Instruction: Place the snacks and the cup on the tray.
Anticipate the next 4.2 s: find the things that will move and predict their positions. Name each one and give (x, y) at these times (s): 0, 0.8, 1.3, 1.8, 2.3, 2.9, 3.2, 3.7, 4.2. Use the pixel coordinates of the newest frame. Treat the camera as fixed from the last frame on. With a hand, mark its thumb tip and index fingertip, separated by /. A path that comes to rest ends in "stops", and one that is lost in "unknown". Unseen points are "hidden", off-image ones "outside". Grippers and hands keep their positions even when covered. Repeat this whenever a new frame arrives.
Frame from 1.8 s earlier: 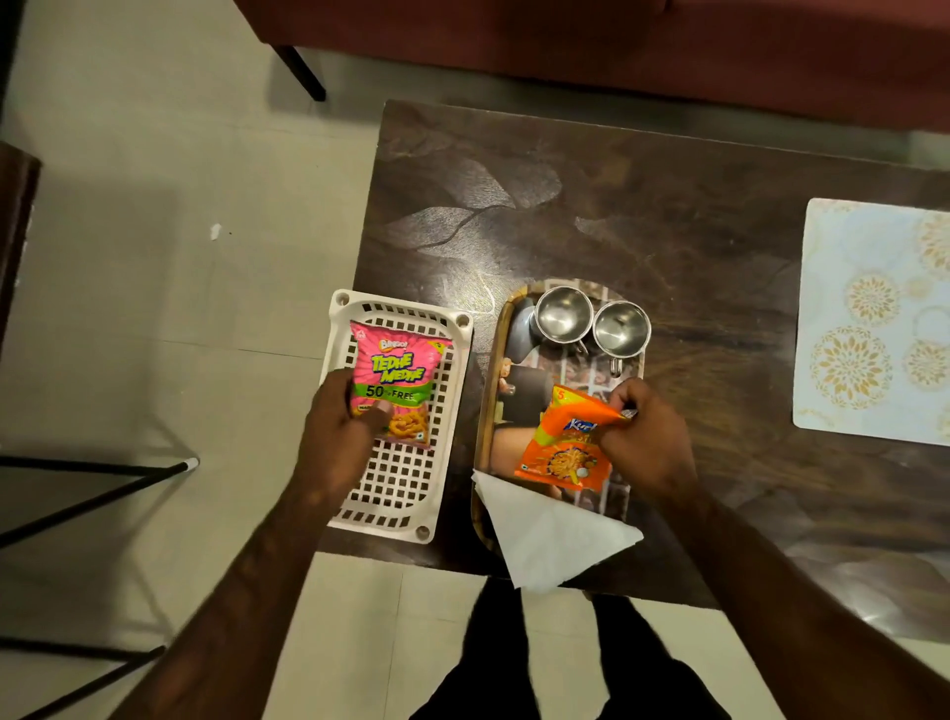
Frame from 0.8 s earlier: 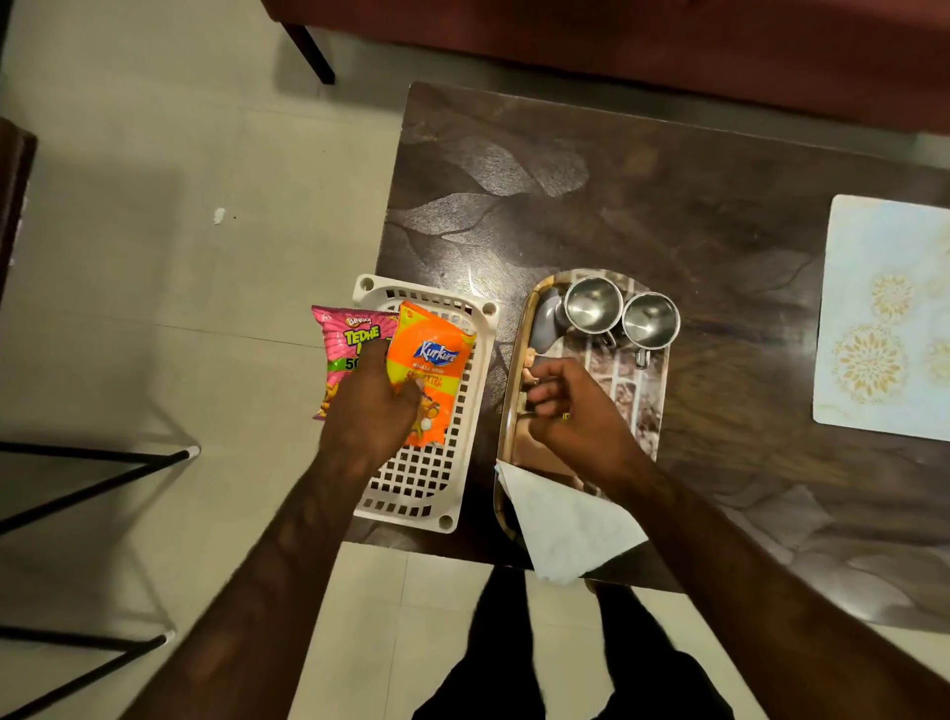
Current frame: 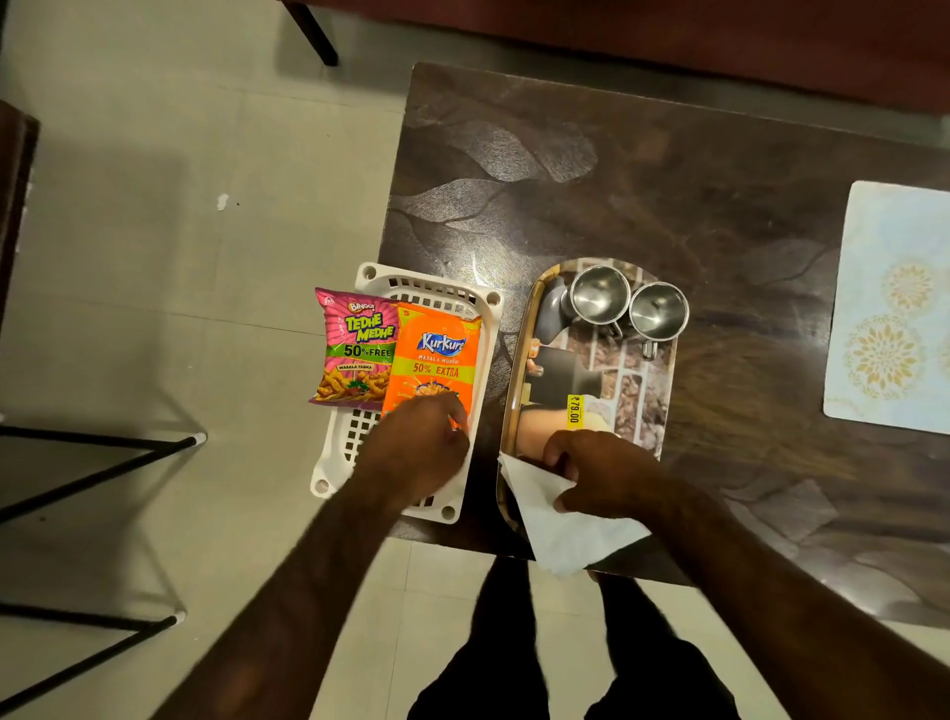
folded white napkin: (564, 520) (410, 484) (387, 478) (396, 476) stops
left hand: (461, 434)/(465, 418) (383, 488)/(386, 459) (346, 465)/(300, 476) (534, 369)/(510, 347) (598, 334)/(601, 263) (564, 327)/(611, 266) (563, 340)/(609, 256) (379, 397)/(371, 367) (424, 402)/(413, 395)
right hand: (557, 504)/(549, 466) (513, 470)/(502, 443) (542, 463)/(526, 446) (596, 419)/(578, 408) (642, 349)/(680, 285) (628, 334)/(664, 284) (624, 346)/(687, 272) (537, 449)/(513, 425) (479, 420)/(486, 386)

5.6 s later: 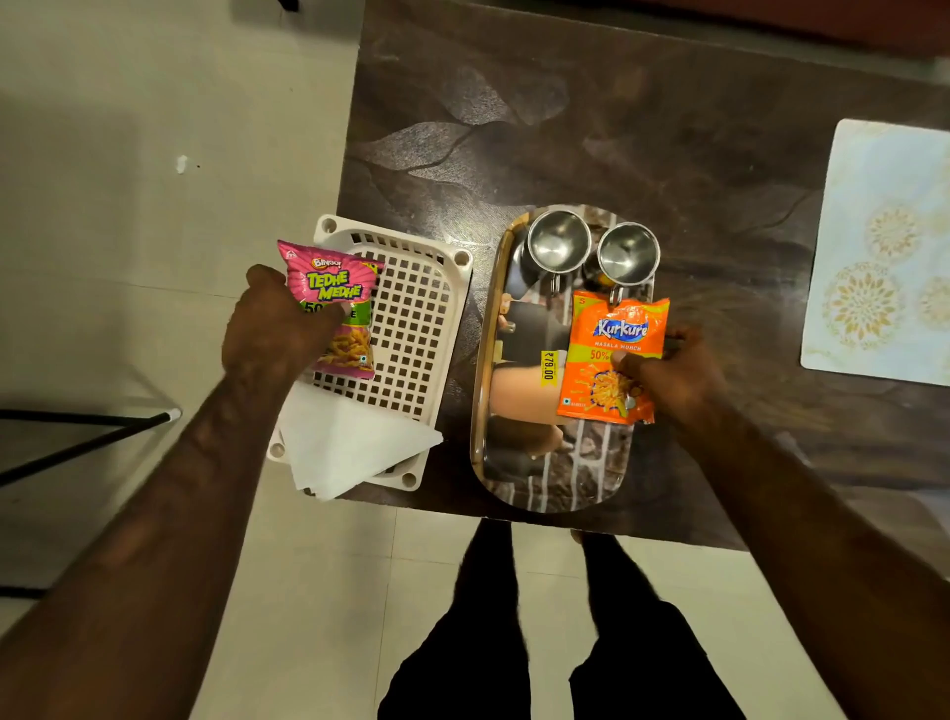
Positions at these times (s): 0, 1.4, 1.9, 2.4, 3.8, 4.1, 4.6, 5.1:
pink Tedhe Medhe snack packet: (331, 307) (529, 349) (520, 348) stops
folded white napkin: (347, 439) (347, 439) (347, 439) (358, 451) (570, 472) (559, 455) stops
left hand: (347, 306)/(284, 289) (515, 348)/(491, 319) (387, 405)/(397, 366) (355, 432)/(374, 411) (463, 421)/(462, 425) (473, 432)/(472, 435) (410, 422)/(416, 421) (320, 383)/(306, 372)
right hand: (608, 359)/(647, 342) (551, 354)/(563, 334) (573, 374)/(582, 342) (560, 415)/(547, 391) (571, 494)/(571, 480) (558, 483)/(556, 474) (515, 489)/(527, 537) (411, 490)/(395, 434)

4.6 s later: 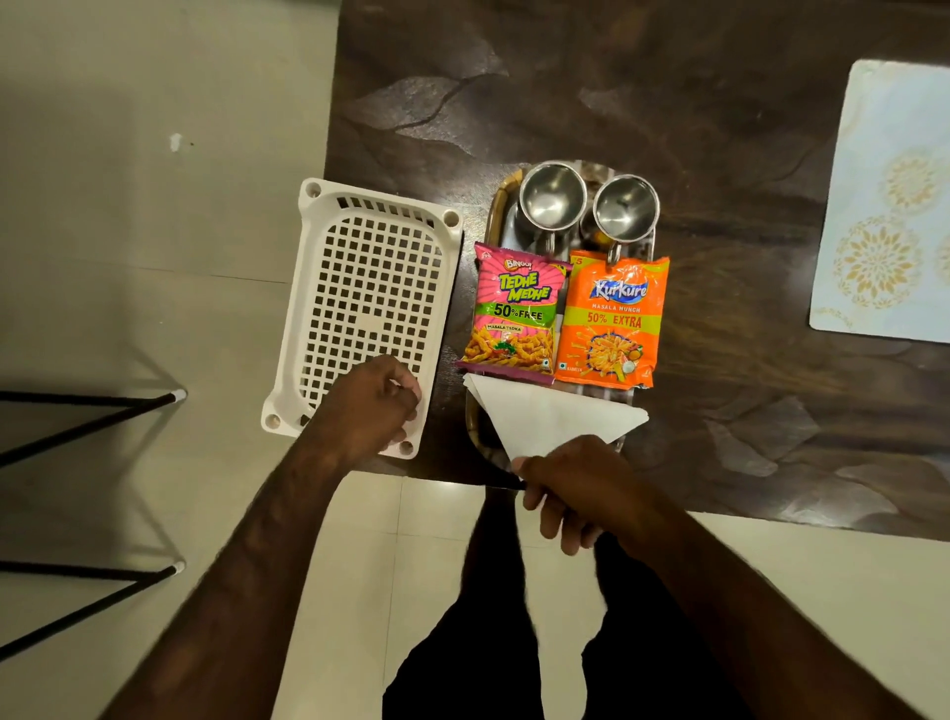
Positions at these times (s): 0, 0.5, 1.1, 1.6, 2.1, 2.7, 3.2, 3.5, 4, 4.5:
pink Tedhe Medhe snack packet: (515, 310) (515, 310) (515, 310) (515, 310) (515, 310) (515, 310) (513, 311) (521, 317) (601, 302) (918, 243)
orange Kurkure snack packet: (613, 319) (613, 319) (613, 319) (613, 319) (613, 319) (613, 319) (614, 321) (623, 336) (687, 386) (925, 371)
folded white napkin: (551, 416) (551, 416) (551, 416) (551, 416) (551, 416) (551, 416) (551, 411) (550, 424) (599, 445) outside
white plastic basket: (367, 319) (376, 320) (389, 337) (381, 344) stops
printed oval serving tray: (561, 324) (561, 324) (561, 324) (561, 324) (561, 324) (556, 324) (555, 322) (562, 334) (628, 354) (903, 318)
steel cup: (552, 196) (552, 196) (552, 196) (552, 196) (552, 196) (552, 196) (553, 198) (574, 207) (734, 215) outside
steel cup: (625, 208) (625, 208) (625, 208) (625, 208) (625, 208) (625, 208) (629, 213) (650, 229) (800, 282) outside
left hand: (403, 388)/(409, 387) (312, 351)/(299, 341) (305, 377)/(309, 364) (303, 390)/(285, 359) (498, 478)/(494, 474) (527, 445)/(522, 443) (543, 451)/(525, 441) (542, 468)/(513, 451) (547, 464)/(515, 425) (796, 341)/(754, 320)
right hand: (511, 454)/(523, 500) (404, 455)/(389, 401) (417, 485)/(397, 426) (442, 431)/(417, 388) (535, 166)/(546, 132) (529, 167)/(536, 157) (528, 145)/(543, 172) (555, 148)/(561, 183) (767, 144)/(733, 197) outside

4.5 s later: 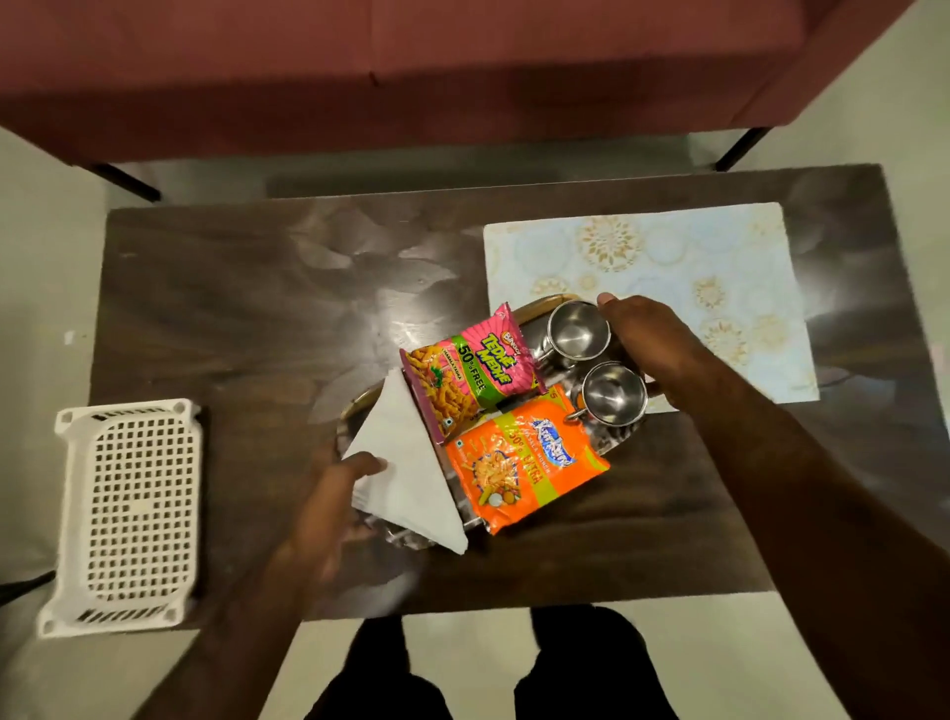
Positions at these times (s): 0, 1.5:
pink Tedhe Medhe snack packet: (469, 370) (647, 266)
orange Kurkure snack packet: (525, 460) (655, 347)
folded white napkin: (404, 466) (611, 293)
printed oval serving tray: (494, 422) (653, 307)
steel cup: (577, 330) (746, 263)
steel cup: (613, 393) (752, 319)
left hand: (385, 464)/(373, 448) (560, 302)/(532, 279)
right hand: (601, 288)/(596, 323) (767, 248)/(755, 273)

